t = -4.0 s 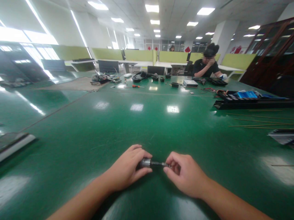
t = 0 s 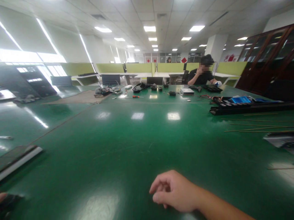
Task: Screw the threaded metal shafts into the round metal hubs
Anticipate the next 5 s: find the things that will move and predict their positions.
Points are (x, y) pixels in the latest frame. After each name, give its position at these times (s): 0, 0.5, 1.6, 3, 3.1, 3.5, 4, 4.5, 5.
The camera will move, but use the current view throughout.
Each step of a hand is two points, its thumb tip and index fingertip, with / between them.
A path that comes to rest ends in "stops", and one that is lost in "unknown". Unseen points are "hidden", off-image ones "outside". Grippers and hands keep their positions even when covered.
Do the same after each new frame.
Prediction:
round metal hub with threaded shaft: hidden (83, 145) (155, 169) (155, 168) (155, 168) (155, 168) (153, 167) stops
right hand: (153, 204)/(150, 197) (156, 190)/(153, 185) (167, 180)/(161, 174) (164, 174)/(163, 175) (164, 173)/(163, 175) (163, 172)/(163, 175) (163, 171)/(164, 174) stops

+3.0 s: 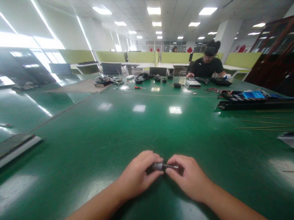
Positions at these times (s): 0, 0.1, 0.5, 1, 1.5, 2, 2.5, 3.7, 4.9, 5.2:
round metal hub with threaded shaft: (160, 166) (160, 166) (160, 166) (158, 164) (158, 164) (157, 163) (157, 162) (156, 161) stops
left hand: (161, 172)/(163, 164) (161, 172)/(163, 164) (159, 172)/(163, 163) (159, 170)/(162, 162) (158, 169)/(161, 161) (157, 168)/(160, 160) (156, 168)/(159, 159) (156, 167)/(158, 157) stops
right hand: (168, 170)/(168, 172) (168, 170)/(168, 172) (168, 169)/(168, 172) (168, 167)/(169, 171) (169, 167)/(169, 171) (170, 166)/(169, 170) (170, 165)/(170, 169) stops

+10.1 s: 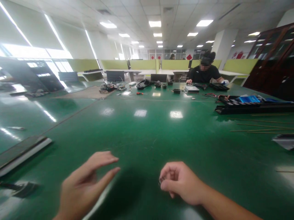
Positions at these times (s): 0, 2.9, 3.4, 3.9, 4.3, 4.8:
round metal hub with threaded shaft: (21, 189) hidden (134, 134) (151, 159) (156, 166) (158, 166)
right hand: (157, 187)/(161, 181) (158, 208)/(156, 195) (168, 163)/(167, 158) (169, 175)/(163, 161) (167, 176)/(163, 171) (167, 174)/(164, 174)

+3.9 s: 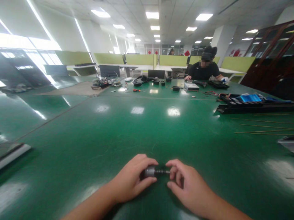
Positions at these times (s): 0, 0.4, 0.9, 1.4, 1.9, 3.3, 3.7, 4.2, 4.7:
round metal hub with threaded shaft: (153, 172) (159, 182) (161, 182) (161, 181) (160, 180) stops
left hand: (155, 179)/(158, 168) (163, 191)/(162, 179) (163, 189)/(163, 178) (163, 187)/(163, 177) (162, 186)/(162, 176) (162, 186)/(162, 176) stops
right hand: (172, 186)/(165, 169) (170, 188)/(166, 183) (170, 186)/(166, 186) stops

